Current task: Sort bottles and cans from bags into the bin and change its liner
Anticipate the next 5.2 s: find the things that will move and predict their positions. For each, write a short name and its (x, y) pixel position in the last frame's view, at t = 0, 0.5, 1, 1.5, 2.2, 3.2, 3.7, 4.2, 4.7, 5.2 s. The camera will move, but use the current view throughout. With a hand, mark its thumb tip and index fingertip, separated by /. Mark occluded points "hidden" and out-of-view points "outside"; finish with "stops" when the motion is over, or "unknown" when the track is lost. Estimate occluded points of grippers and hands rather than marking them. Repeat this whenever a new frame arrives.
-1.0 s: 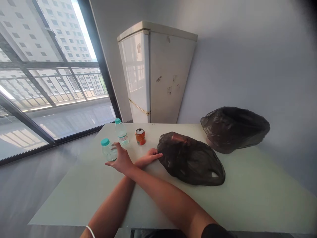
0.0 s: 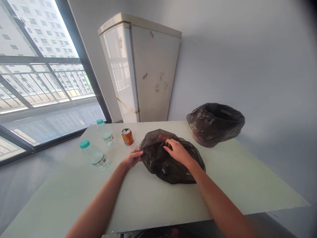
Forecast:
orange soda can: (166, 138) (166, 138) hidden hidden hidden (173, 150) (122, 154) (123, 158) stops
loose black plastic bag: (169, 160) (167, 158) (167, 158) (168, 154) (167, 154) (174, 174) (181, 170) (188, 167) (179, 170) (182, 173)
left hand: (143, 152)/(138, 156) (143, 151)/(139, 155) (141, 149)/(137, 152) (141, 147)/(137, 151) (143, 149)/(139, 152) (157, 170)/(154, 170) unknown
right hand: (166, 147)/(165, 146) (169, 150)/(172, 156) (168, 144)/(164, 140) (169, 143)/(170, 141) (172, 142)/(174, 140) (176, 158)/(183, 142) (119, 160)/(120, 148) (143, 153)/(138, 145) (190, 156)/(186, 158) (184, 135)/(180, 137)

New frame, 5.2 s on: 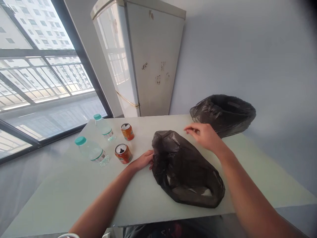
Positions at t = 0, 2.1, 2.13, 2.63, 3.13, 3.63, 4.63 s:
loose black plastic bag: (184, 169) (153, 151) (153, 151) (145, 183) (148, 178) (151, 167) (161, 159)
left hand: (160, 154)/(155, 161) (159, 157)/(151, 156) (159, 157)/(151, 156) (156, 152)/(153, 150) (149, 144)/(158, 154) (150, 144)/(151, 146) (162, 164)/(167, 150)
right hand: (186, 130)/(182, 132) (147, 209)/(143, 216) (146, 213)/(143, 220) outside (152, 156)/(154, 157) (147, 170)/(148, 169) (173, 164)/(165, 160)

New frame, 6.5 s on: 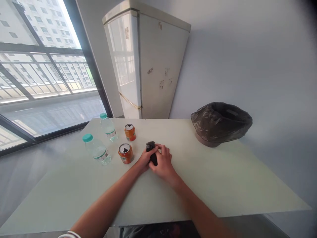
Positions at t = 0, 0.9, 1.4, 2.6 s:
loose black plastic bag: (152, 152) (166, 161) (175, 161) (253, 174)
left hand: (158, 147)/(160, 146) (160, 164)/(164, 153) (160, 157)/(165, 153) (167, 169)/(155, 167)
right hand: (152, 159)/(152, 148) (164, 163)/(161, 154) (180, 164)/(178, 160) (255, 162)/(281, 160)

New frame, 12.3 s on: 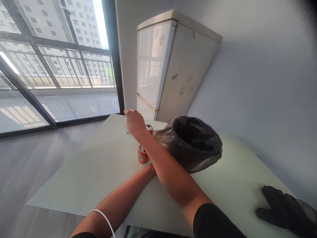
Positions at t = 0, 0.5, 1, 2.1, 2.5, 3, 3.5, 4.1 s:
clear plastic bottle with teal cap: (127, 127) (159, 127) (217, 127) (204, 146) (201, 151) (201, 151) hidden hidden
orange soda can: (143, 155) (143, 155) (143, 155) (143, 155) (141, 149) (163, 141) (196, 128) (189, 135)

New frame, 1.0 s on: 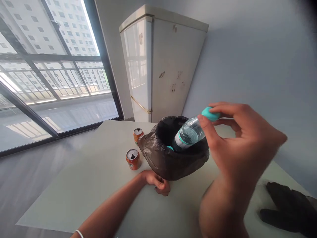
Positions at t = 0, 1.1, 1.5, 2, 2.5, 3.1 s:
clear plastic bottle with teal cap: (195, 130) (190, 149) (189, 154) (189, 154) hidden hidden
orange soda can: (133, 159) (133, 159) (130, 156) (148, 147) (176, 132) (176, 138)
right hand: (205, 119)/(209, 111) (152, 140)/(149, 146) (131, 162)/(129, 152) (132, 171)/(127, 168) (185, 144)/(184, 136) (180, 141)/(178, 138)

